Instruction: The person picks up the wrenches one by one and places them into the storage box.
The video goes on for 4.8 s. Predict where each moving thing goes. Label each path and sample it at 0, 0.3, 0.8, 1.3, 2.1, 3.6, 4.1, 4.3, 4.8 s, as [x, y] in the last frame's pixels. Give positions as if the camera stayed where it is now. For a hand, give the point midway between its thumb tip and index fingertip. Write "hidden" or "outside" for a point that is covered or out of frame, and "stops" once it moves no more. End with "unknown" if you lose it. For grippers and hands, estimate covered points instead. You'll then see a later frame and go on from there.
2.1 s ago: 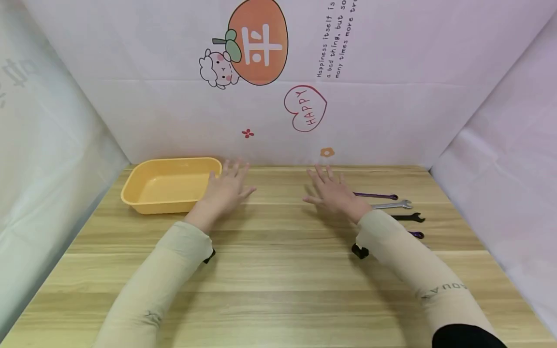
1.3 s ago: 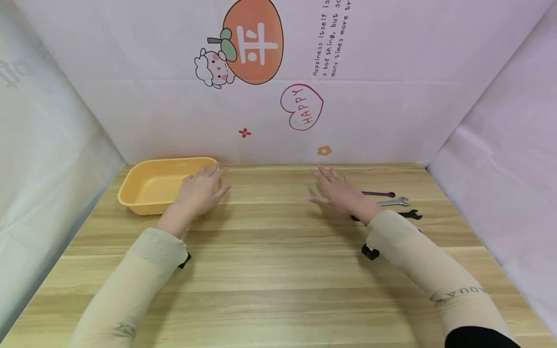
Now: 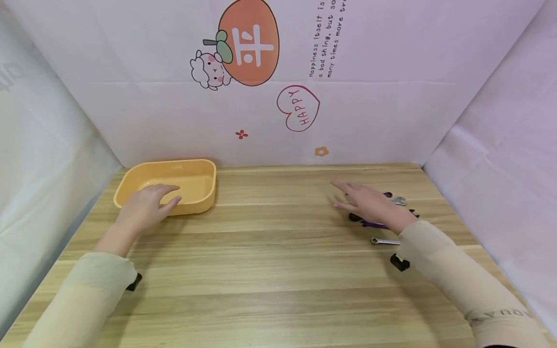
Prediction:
yellow plastic storage box: [166, 187] [166, 187] [166, 187] [166, 187] [167, 187] [179, 188] [183, 188] [185, 189] [188, 189]
left hand: [185, 195] [181, 196] [173, 207] [163, 207] [163, 207] [176, 207] [181, 207] stops
right hand: [339, 193] [348, 196] [361, 203] [374, 212] [384, 215] stops

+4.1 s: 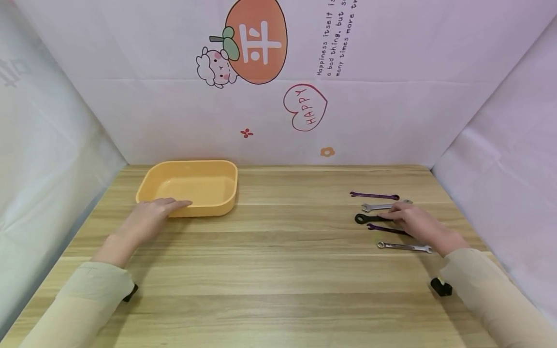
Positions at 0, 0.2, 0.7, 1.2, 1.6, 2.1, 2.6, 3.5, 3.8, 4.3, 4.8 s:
yellow plastic storage box: [187, 188] [189, 188] [192, 189] [195, 189] [198, 190] [204, 190] [210, 191] [219, 192] [225, 192] [232, 192] [241, 191]
left hand: [185, 206] [185, 207] [188, 208] [191, 209] [195, 209] [201, 210] [207, 210] [216, 211] [221, 211] [229, 211] [239, 211]

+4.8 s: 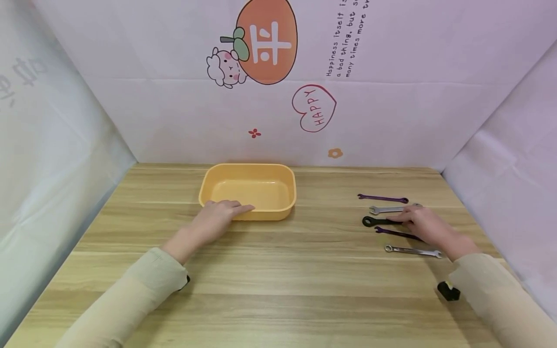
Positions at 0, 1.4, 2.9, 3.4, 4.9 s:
yellow plastic storage box: [248, 191] [268, 191] [285, 197] stops
left hand: [246, 211] [271, 212] [287, 219] [290, 222] [271, 198]

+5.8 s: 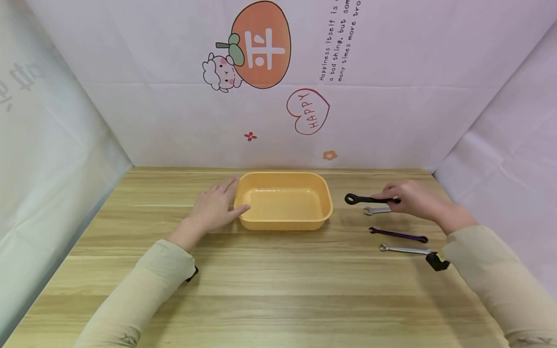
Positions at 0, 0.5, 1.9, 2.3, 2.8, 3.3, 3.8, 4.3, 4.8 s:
black combination wrench: [382, 200] [360, 196] [311, 194] [299, 195] [290, 198] [285, 204] [284, 210] stops
right hand: [386, 201] [365, 197] [317, 195] [305, 196] [295, 198] [291, 205] [284, 213] stops

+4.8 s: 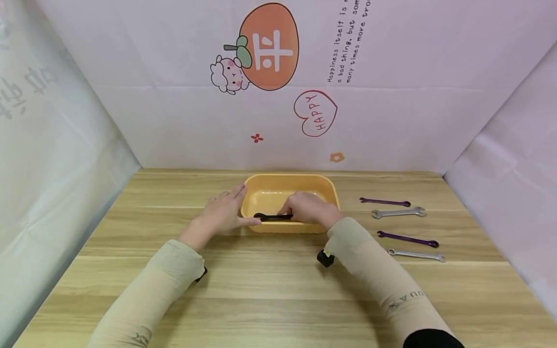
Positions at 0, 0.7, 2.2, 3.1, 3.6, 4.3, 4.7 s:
right hand: [289, 218] [288, 220] [294, 210] [314, 201] [338, 193] [369, 195] [380, 200]

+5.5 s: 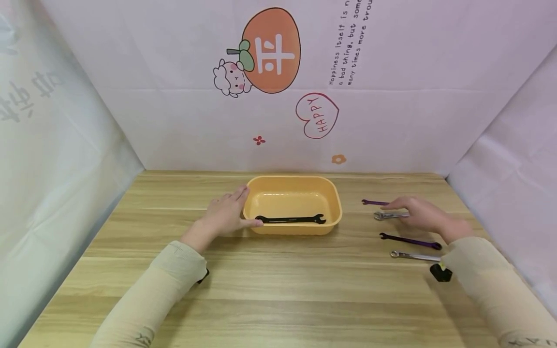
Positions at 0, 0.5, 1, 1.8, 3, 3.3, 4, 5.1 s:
silver open-end wrench: [400, 215] [401, 215] [400, 215] [398, 215] [394, 215] [393, 215] [389, 214] [380, 201]
right hand: [395, 213] [403, 215] [404, 214] [401, 215] [398, 216] [397, 216] [395, 214] [385, 202]

